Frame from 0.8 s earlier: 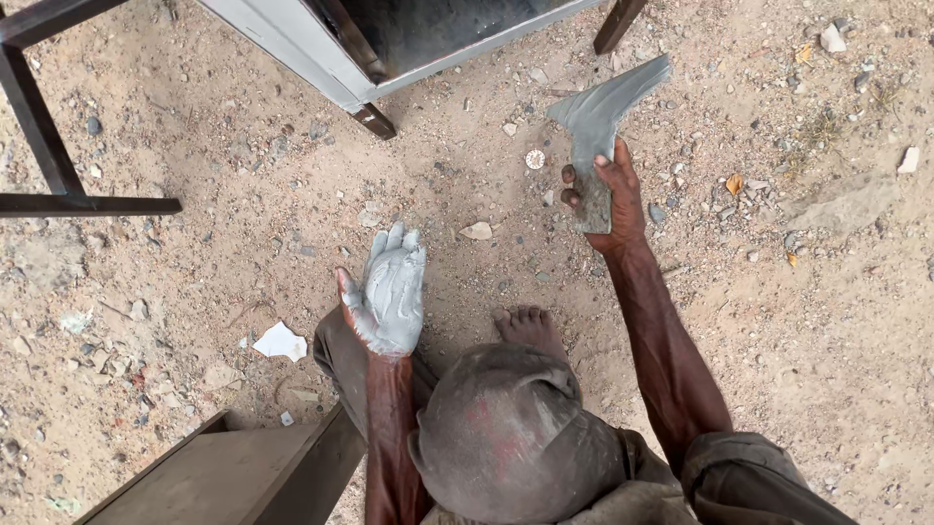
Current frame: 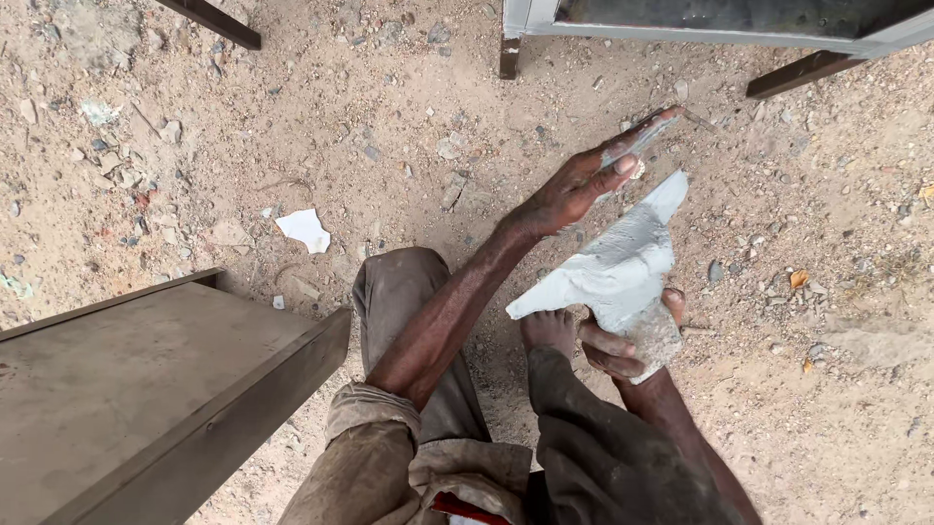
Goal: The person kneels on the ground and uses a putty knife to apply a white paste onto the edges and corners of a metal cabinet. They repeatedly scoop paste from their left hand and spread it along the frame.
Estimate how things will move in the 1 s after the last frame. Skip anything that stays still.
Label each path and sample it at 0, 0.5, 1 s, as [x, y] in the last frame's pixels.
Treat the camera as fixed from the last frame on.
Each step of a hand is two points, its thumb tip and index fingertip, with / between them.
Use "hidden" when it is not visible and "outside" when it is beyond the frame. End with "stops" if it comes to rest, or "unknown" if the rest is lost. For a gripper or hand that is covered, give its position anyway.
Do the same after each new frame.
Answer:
metal putty knife: [625, 274] [715, 271] [601, 253]
left hand: [609, 138]/[642, 125] [610, 113]/[673, 145] [534, 178]/[621, 155]
right hand: [663, 291]/[591, 260] [784, 295]/[682, 268] [612, 326]/[613, 254]

